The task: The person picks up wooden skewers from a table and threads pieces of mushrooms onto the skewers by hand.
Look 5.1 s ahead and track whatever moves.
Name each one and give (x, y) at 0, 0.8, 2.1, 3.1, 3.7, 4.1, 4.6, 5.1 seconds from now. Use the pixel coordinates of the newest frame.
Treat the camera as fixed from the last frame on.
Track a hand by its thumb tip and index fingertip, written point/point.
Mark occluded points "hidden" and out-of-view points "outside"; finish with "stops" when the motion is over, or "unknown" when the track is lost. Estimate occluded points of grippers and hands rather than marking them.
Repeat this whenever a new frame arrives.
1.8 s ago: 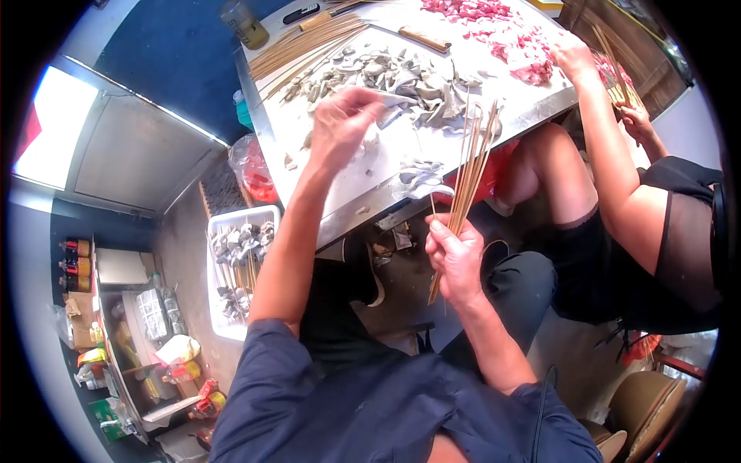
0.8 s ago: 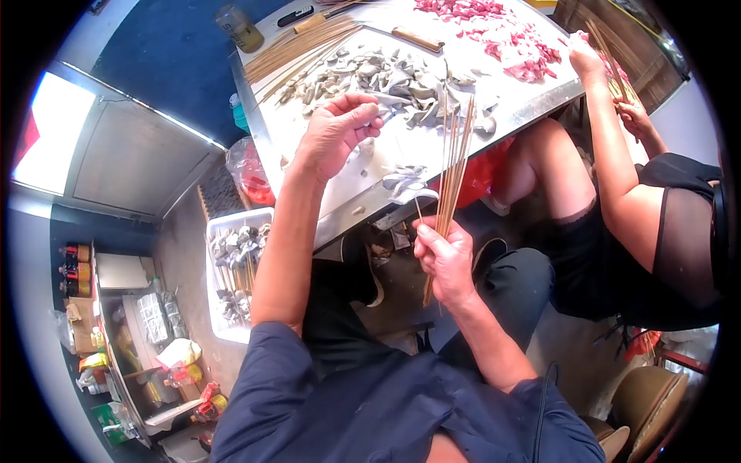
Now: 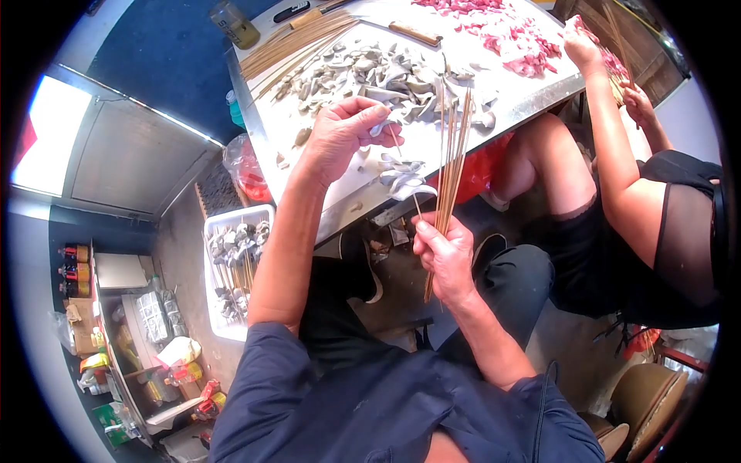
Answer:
gray mushroom piece: (380, 127) (415, 166) hidden (410, 165) (416, 163) (415, 164) hidden hidden
gray mushroom piece: hidden hidden (404, 110) (399, 128) (391, 140) (391, 143) hidden hidden
left hand: (383, 110)/(387, 112) (411, 155)/(409, 153) (391, 108)/(390, 99) (399, 116)/(401, 120) (385, 101)/(378, 96) (378, 100)/(372, 97) (382, 107)/(374, 104) (388, 111)/(391, 98)

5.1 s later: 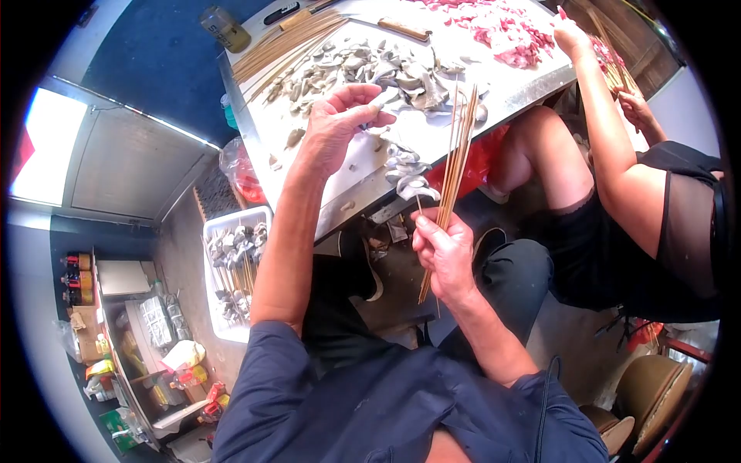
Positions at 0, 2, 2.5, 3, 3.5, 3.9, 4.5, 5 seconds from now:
bundle of wooden skewers: hidden hidden (463, 194) (460, 187) (456, 184) (447, 185) (423, 200) (409, 269)
wooden skewer with mushrooms: hidden hidden (431, 191) (423, 179) (427, 181) (406, 172) (311, 196) (339, 235)
gray mushroom piece: (381, 101) (403, 131) (407, 137) hidden hidden hidden hidden hidden
left hand: (376, 108)/(379, 95) (399, 124)/(394, 119) (420, 148)/(420, 137) (411, 133)/(410, 121) (405, 128)/(403, 135) (396, 125)/(402, 119) (288, 170)/(284, 144) (320, 201)/(327, 182)

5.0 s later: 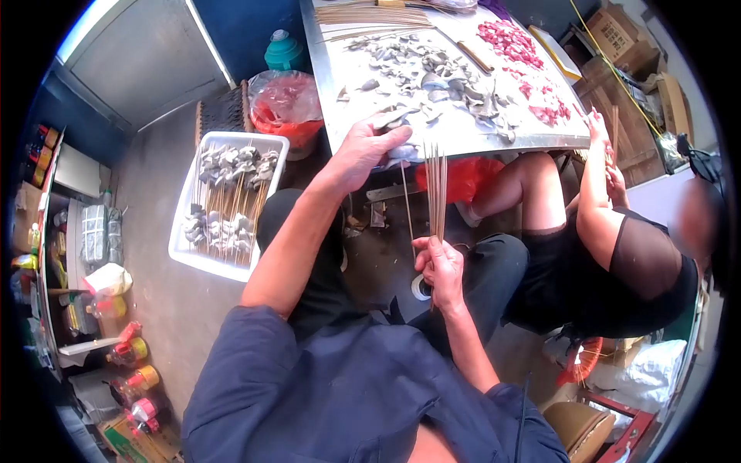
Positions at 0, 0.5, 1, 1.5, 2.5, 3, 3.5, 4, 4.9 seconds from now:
bundle of wooden skewers: (438, 222) (432, 219) (442, 226) (448, 227) (443, 231) (442, 228) (443, 224) (439, 230) (440, 238)
wooden skewer with mushrooms: (403, 168) (386, 170) (390, 168) (394, 164) (398, 167) (409, 177) (404, 173) (403, 184) (409, 198)
left hand: (409, 132)/(412, 124) (398, 132)/(397, 115) (399, 131)/(399, 113) (393, 131)/(392, 110) (398, 135)/(397, 107) (416, 156)/(419, 128) (386, 118)/(393, 114) (393, 132)/(396, 127) (406, 146)/(412, 144)
right hand: (434, 238)/(417, 244) (426, 238)/(419, 239) (429, 245)/(431, 248) (430, 246)/(429, 250) (428, 248)/(424, 250) (422, 248)/(421, 250) (424, 246)/(421, 248) (419, 250)/(418, 251) (416, 259)/(416, 258)

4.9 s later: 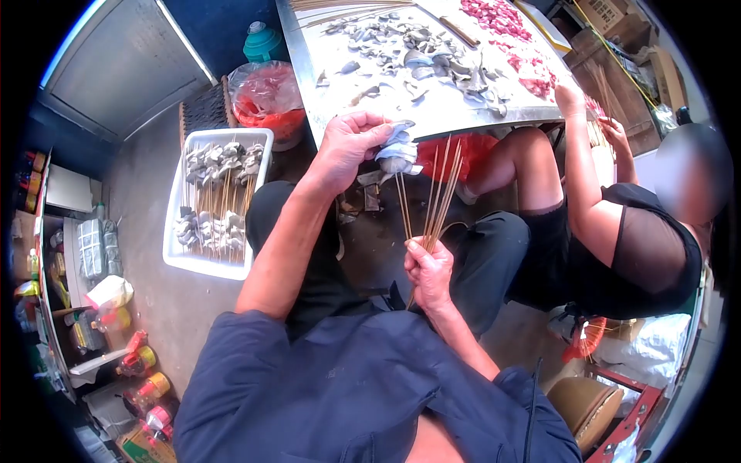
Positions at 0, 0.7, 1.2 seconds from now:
wooden skewer with mushrooms: (398, 181) (397, 200) (387, 213)
left hand: (390, 127)/(397, 124) (393, 147)/(399, 145) (382, 158)/(385, 158)

